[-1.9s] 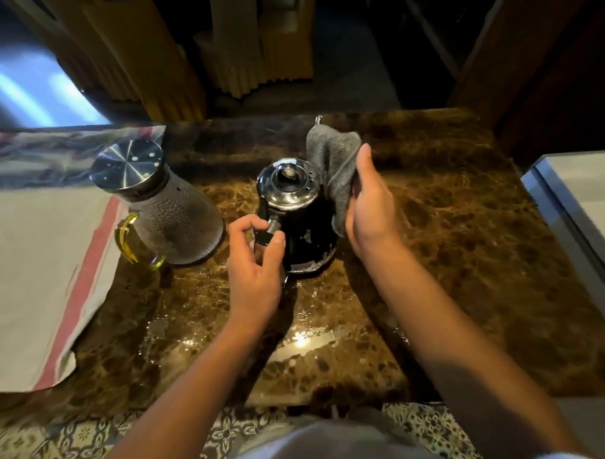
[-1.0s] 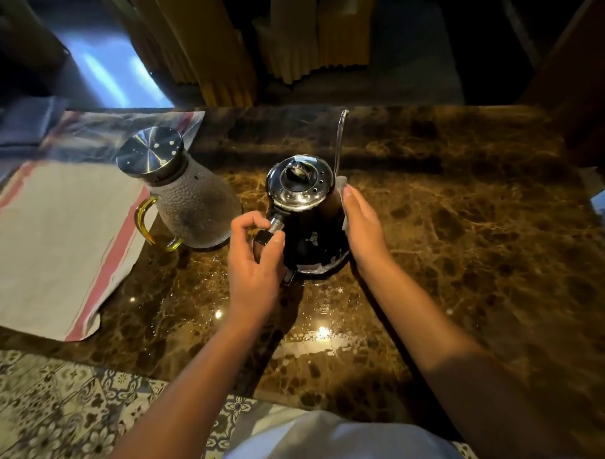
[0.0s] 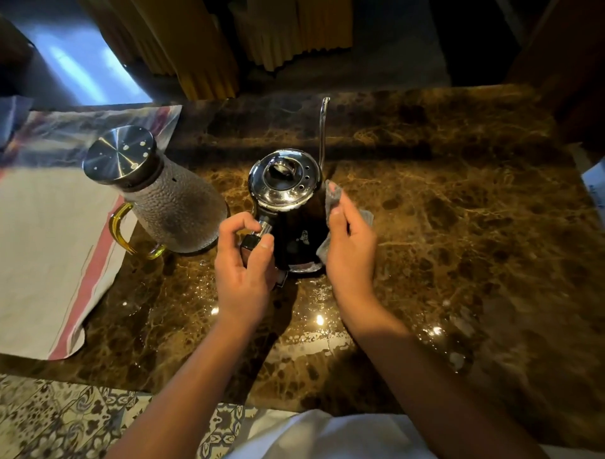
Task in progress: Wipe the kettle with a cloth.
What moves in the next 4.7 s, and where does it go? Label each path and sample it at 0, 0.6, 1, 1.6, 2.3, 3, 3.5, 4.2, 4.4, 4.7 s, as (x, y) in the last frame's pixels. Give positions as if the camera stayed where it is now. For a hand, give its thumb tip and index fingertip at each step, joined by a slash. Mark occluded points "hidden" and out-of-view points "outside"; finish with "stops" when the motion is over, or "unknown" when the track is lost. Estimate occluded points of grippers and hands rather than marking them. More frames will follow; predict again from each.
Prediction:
black gooseneck kettle with shiny lid: (292, 213) (292, 211) (290, 211) (290, 210) (288, 208) (288, 212) (292, 219) (302, 218) stops
gray cloth: (333, 220) (348, 206) (336, 236) (329, 241) (330, 228) (329, 235) (329, 235) (333, 248) (333, 252) (337, 230)
left hand: (264, 233)/(258, 225) (270, 232)/(264, 225) (270, 231)/(264, 225) (273, 228)/(266, 223) (275, 229)/(270, 222) (287, 236)/(278, 222) (305, 187)/(315, 148) (302, 185)/(318, 159) stops
right hand: (334, 209)/(332, 188) (338, 199)/(333, 180) (314, 227)/(330, 194) (331, 228)/(333, 198) (333, 193)/(320, 177) (333, 198)/(327, 178) (315, 211)/(325, 179) (306, 258)/(344, 223) (313, 262)/(341, 226) (335, 199)/(323, 209)

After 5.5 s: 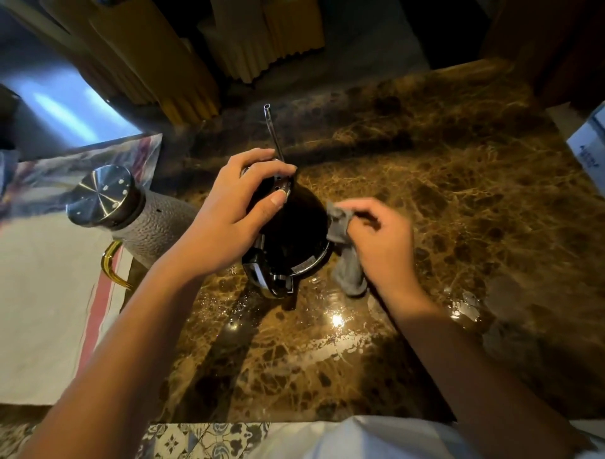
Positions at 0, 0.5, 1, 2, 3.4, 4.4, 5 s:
gray cloth: (346, 251) (297, 174) (337, 230) (315, 275) (322, 219) (330, 212) (316, 191)
left hand: (280, 194)/(291, 168) (281, 196)/(292, 167) (283, 190)/(287, 168) (279, 191)/(285, 172) (280, 200)/(288, 164) (299, 205)/(263, 150) (286, 227)/(279, 165)
right hand: (347, 219)/(337, 205) (307, 181)/(302, 176) (327, 250)/(322, 246) (314, 269)/(307, 266) (315, 188)/(309, 173) (331, 207)/(318, 192) (318, 185)/(304, 166)

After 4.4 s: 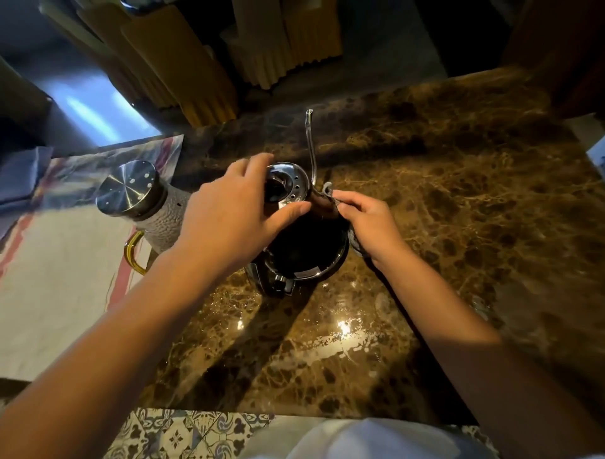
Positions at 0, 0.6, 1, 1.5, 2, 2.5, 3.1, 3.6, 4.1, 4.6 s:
black gooseneck kettle with shiny lid: (298, 225) (299, 220) (298, 219) (303, 218) (308, 213) (310, 215) (309, 213) (311, 215) (313, 212) (312, 219)
gray cloth: (340, 213) (328, 191) (345, 207) (371, 211) (378, 254) (354, 250) (340, 228) (358, 269) (386, 265) (342, 310)
left hand: (310, 202)/(278, 149) (297, 223)/(293, 164) (291, 223)/(297, 169) (308, 207)/(301, 161) (301, 209)/(307, 171) (312, 207)/(306, 168) (311, 206)/(305, 169) (312, 208)/(308, 170) (309, 204)/(311, 165) (300, 218)/(305, 186)
right hand: (342, 207)/(330, 192) (330, 185)/(317, 166) (359, 231)/(341, 210) (388, 197)/(363, 173) (390, 239)/(391, 222) (354, 243)/(367, 231) (339, 239)/(333, 230) (367, 261)/(360, 258) (379, 247)/(371, 236) (334, 294)/(322, 277)

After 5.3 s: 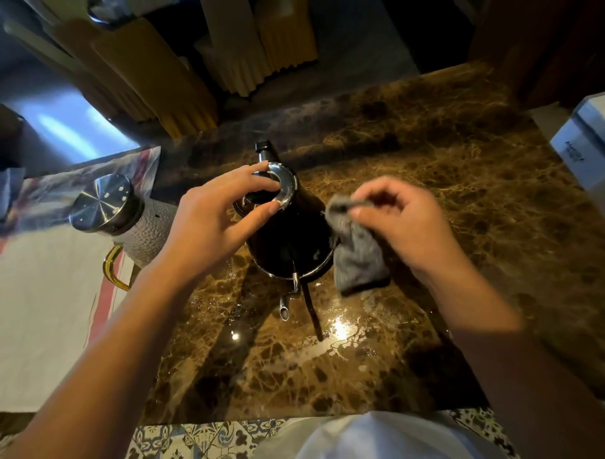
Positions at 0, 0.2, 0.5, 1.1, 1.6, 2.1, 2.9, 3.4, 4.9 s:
gray cloth: (355, 248) (346, 171) (307, 185) (289, 186) (313, 205) (306, 193) (306, 190) (304, 196) (313, 205)
left hand: (274, 205)/(275, 179) (278, 206)/(267, 147) (279, 204)/(265, 161) (292, 212)/(275, 165) (283, 218)/(274, 174) (294, 215)/(273, 164) (294, 218)/(276, 172) (293, 217)/(277, 171) (282, 224)/(283, 180)
right hand: (352, 214)/(353, 204) (343, 152)/(347, 142) (308, 181)/(305, 179) (299, 169)/(278, 164) (316, 191)/(301, 187) (305, 177)/(304, 176) (307, 179)/(297, 183) (305, 176)/(295, 182) (310, 192)/(302, 191)

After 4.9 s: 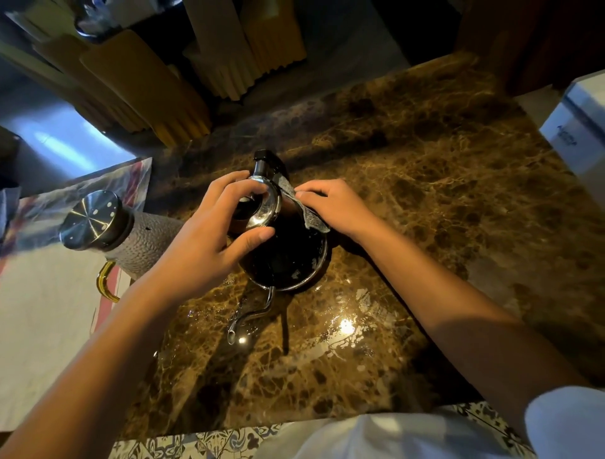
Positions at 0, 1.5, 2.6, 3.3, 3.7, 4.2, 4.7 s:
gray cloth: (302, 208) (309, 283) (300, 253) (295, 245) (302, 233) (295, 281) (324, 254)
left hand: (268, 231)/(267, 186) (273, 218)/(260, 179) (248, 203)/(257, 176) (248, 204)/(258, 176) (250, 205)/(259, 177) (262, 212)/(260, 177) (266, 219)/(261, 181)
right hand: (298, 195)/(291, 194) (318, 273)/(311, 271) (310, 248)/(307, 233) (307, 233)/(304, 225) (302, 234)/(310, 219) (310, 280)/(296, 264) (326, 258)/(330, 248)

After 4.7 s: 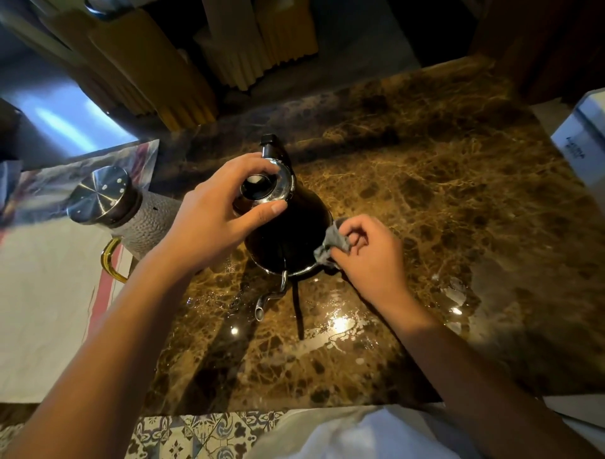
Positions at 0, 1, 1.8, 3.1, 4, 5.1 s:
black gooseneck kettle with shiny lid: (285, 216) (284, 214) (299, 219) (288, 221) (285, 215) (280, 208)
gray cloth: (331, 245) (327, 250) (329, 192) (352, 175) (369, 228) (328, 246)
left hand: (279, 204)/(276, 166) (284, 212)/(276, 167) (324, 207)/(293, 154) (286, 218)/(275, 157) (272, 205)/(274, 166) (264, 206)/(252, 147)
right hand: (332, 250)/(338, 239) (332, 261)/(328, 246) (332, 197)/(324, 181) (360, 162)/(355, 158) (341, 233)/(347, 228) (299, 227)/(298, 227)

